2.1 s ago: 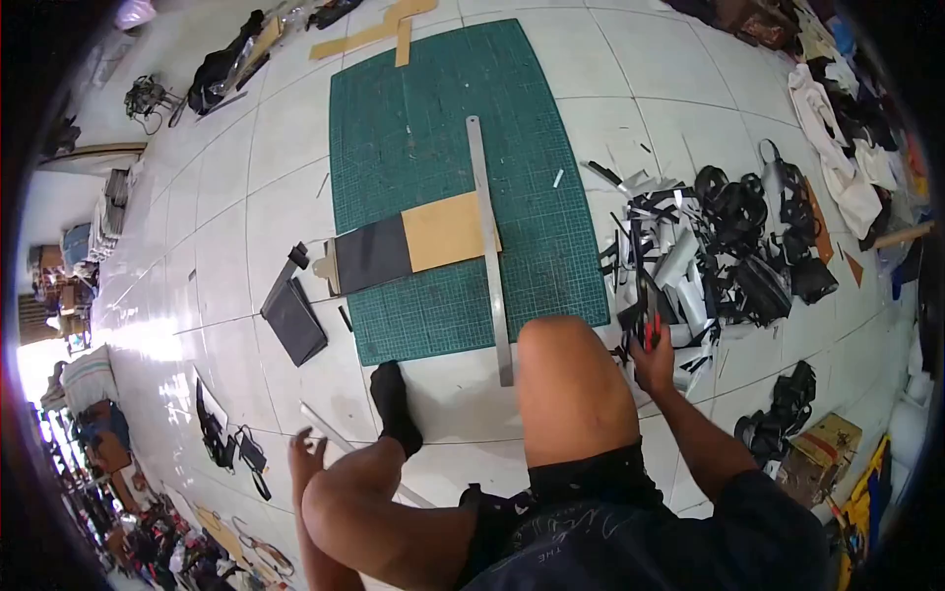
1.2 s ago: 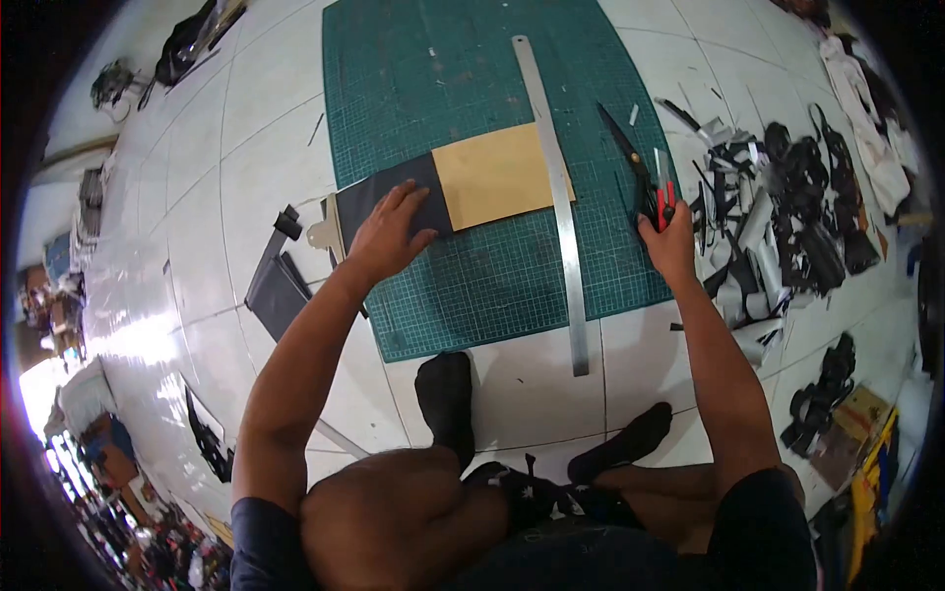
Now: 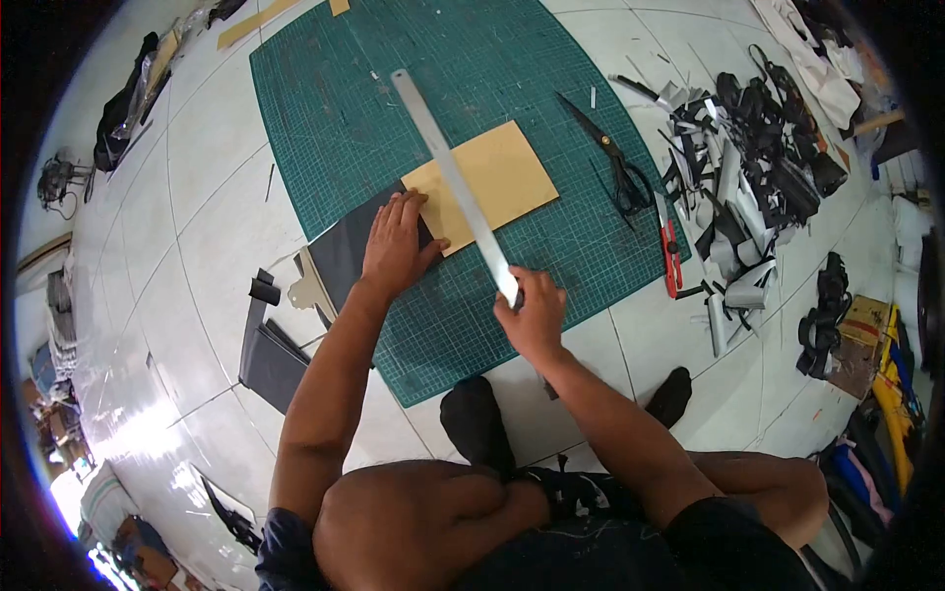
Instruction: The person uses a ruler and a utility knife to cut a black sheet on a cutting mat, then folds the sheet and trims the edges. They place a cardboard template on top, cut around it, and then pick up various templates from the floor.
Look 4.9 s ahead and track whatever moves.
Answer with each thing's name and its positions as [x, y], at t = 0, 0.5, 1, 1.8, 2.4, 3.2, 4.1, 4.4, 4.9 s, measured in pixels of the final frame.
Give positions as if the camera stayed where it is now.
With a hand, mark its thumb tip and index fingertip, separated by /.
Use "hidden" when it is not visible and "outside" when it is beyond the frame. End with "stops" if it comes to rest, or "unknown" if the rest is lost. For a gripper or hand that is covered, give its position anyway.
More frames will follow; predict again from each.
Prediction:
red utility knife: [670, 254] [670, 254] [670, 254] [670, 254] [670, 254] [670, 254] [531, 210] [400, 206] [387, 201]
long steel ruler: [481, 232] [465, 225] [442, 238] [427, 248] stops
tan rectangular cardboard template: [481, 185] [478, 182] [481, 181] [476, 186] [477, 187] [512, 132] [546, 94] stops
left hand: [441, 244]/[423, 196] [443, 248]/[429, 187] [455, 265]/[419, 193] [423, 266]/[388, 194] unknown
right hand: [501, 298]/[513, 270] [477, 203]/[469, 188] [467, 216]/[455, 187] [447, 231]/[419, 187] [445, 232]/[417, 187] [476, 164]/[460, 125] [531, 243]/[545, 221] [431, 243]/[443, 220] [419, 237]/[431, 218]

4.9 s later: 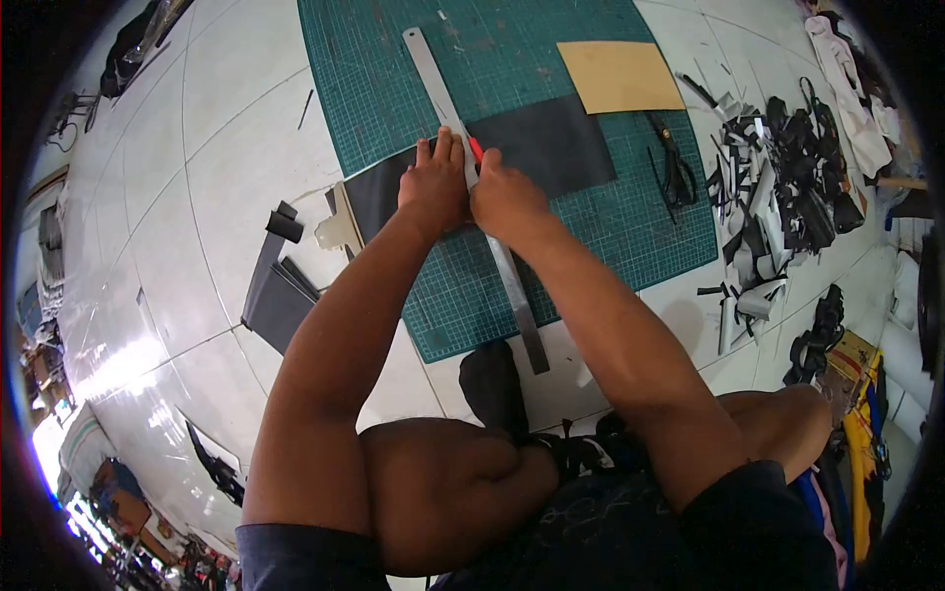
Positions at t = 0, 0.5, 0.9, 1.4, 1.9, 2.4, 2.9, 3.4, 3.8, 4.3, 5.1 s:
red utility knife: [475, 149] [525, 270] [481, 148] [482, 181] [514, 216] [470, 147] [530, 259] [519, 139] [530, 127] [493, 133] [482, 149]
stack of black sheets: [543, 148] [543, 148] [543, 148] [543, 148] [543, 148] [543, 148] [543, 148] [566, 169] stops
right hand: [481, 191]/[495, 174] [532, 305]/[543, 288] [492, 188]/[505, 169] [497, 226]/[511, 207] [524, 259]/[541, 243] [483, 185]/[496, 166] [541, 293]/[552, 278] [491, 179]/[520, 160] [505, 165]/[533, 148] [487, 165]/[501, 152] [485, 187]/[501, 172]

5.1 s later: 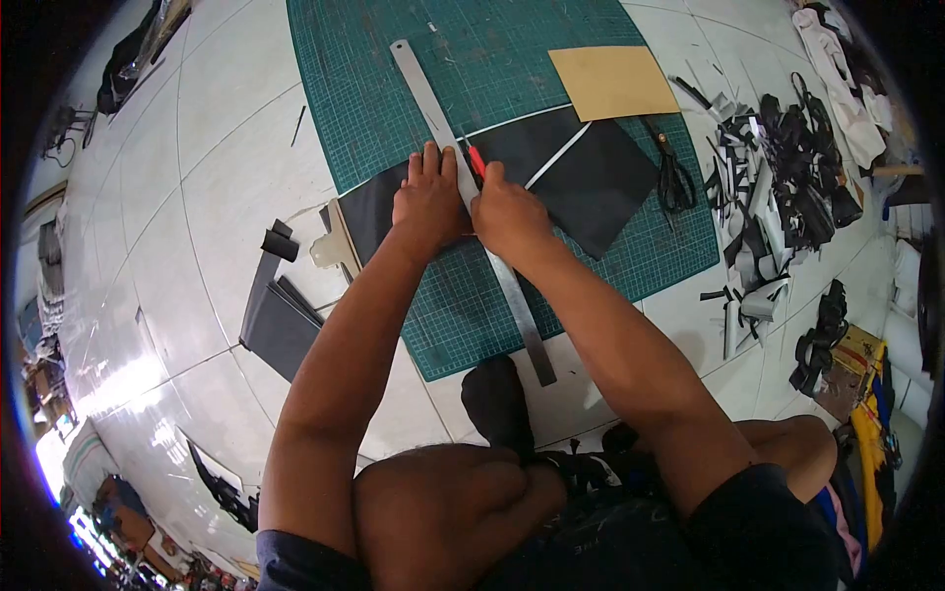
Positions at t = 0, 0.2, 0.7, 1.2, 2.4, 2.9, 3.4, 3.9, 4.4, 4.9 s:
red utility knife: [475, 160] [468, 157] [516, 260] [508, 207] [520, 228] [466, 154] [522, 278] [515, 217] [510, 200] [511, 202]
left hand: [468, 218]/[448, 146] [464, 213]/[447, 145] [475, 233]/[447, 148] [475, 234]/[444, 147] [474, 233]/[444, 144] [468, 226]/[444, 142] [477, 236]/[447, 146] stops
right hand: [481, 200]/[496, 185] [474, 197]/[486, 181] [523, 301]/[534, 280] [513, 254]/[531, 237] [526, 274]/[540, 259] [474, 192]/[486, 171] [527, 315]/[540, 296] [510, 253]/[531, 230] [507, 232]/[526, 211] [506, 230]/[526, 208]

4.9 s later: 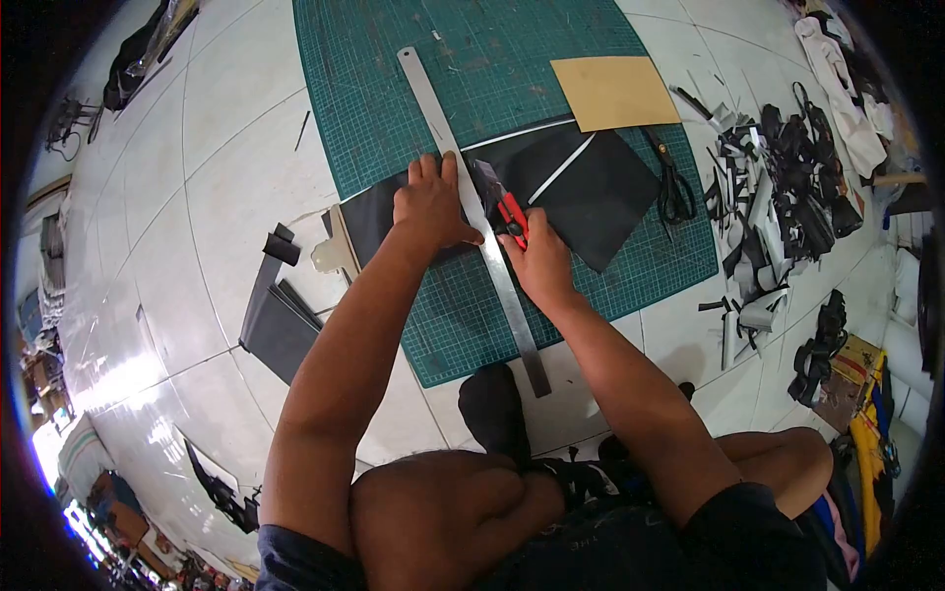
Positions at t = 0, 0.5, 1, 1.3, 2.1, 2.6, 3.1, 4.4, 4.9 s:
red utility knife: [511, 211] [508, 186] [472, 173] [478, 187] [519, 148] [562, 118] [489, 179] [497, 197] [470, 167]
stack of black sheets: [573, 192] [573, 193] [570, 191] [570, 191] [578, 192] [592, 182] [583, 184] stops
right hand: [505, 238]/[525, 218] [501, 227]/[521, 208] [479, 216]/[490, 197] [489, 228]/[499, 205] [493, 189]/[525, 173] [537, 146]/[561, 143] [491, 222]/[507, 207] [504, 239]/[518, 226] [474, 209]/[489, 189]

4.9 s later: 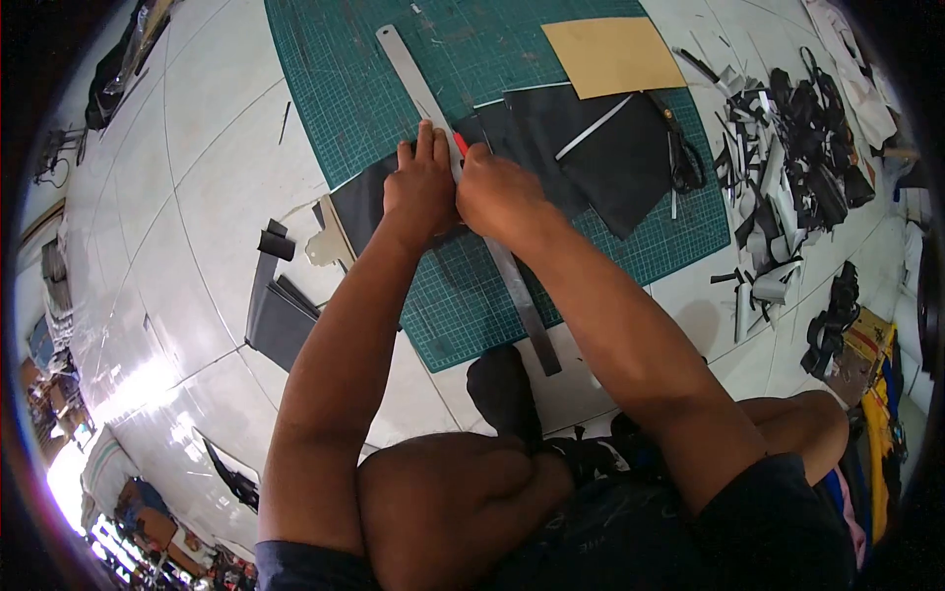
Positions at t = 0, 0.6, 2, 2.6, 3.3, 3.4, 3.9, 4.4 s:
red utility knife: [461, 145] [464, 147] [491, 196] [490, 168] [513, 216] [547, 215] [712, 250] [729, 275]
left hand: [457, 208]/[434, 126] [464, 214]/[433, 130] [468, 219]/[435, 131] [469, 219]/[435, 130] [477, 223]/[438, 129] [473, 220]/[431, 134] [567, 152]/[518, 85] [567, 160]/[524, 97]
right hand: [468, 189]/[484, 166] [476, 194]/[489, 178] [501, 233]/[513, 213] [491, 207]/[506, 192] [522, 245]/[533, 228] [540, 247]/[554, 234] [689, 261]/[706, 257] [659, 161]/[687, 147]

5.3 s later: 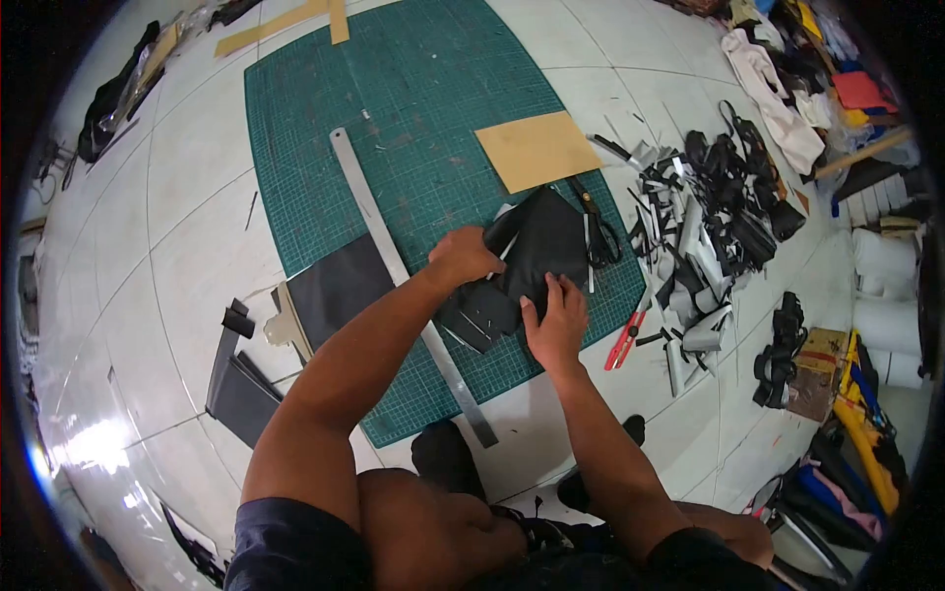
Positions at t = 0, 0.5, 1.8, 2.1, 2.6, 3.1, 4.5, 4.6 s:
stack of black sheets: [529, 260] [527, 264] [543, 318] [547, 325] [537, 326] [565, 286] [560, 271] [565, 258]
left hand: [503, 270]/[480, 246] [507, 271]/[489, 249] [518, 285]/[508, 257] [507, 290]/[482, 262] [509, 310]/[476, 262] [527, 292]/[500, 232] [520, 278]/[515, 250] [526, 271]/[519, 247]
right hand: [528, 302]/[555, 276] [507, 317]/[527, 284] [579, 320]/[581, 303] [579, 332]/[578, 319] [562, 328]/[586, 318] [602, 311]/[615, 299] [574, 289]/[606, 264] [580, 282]/[606, 263]

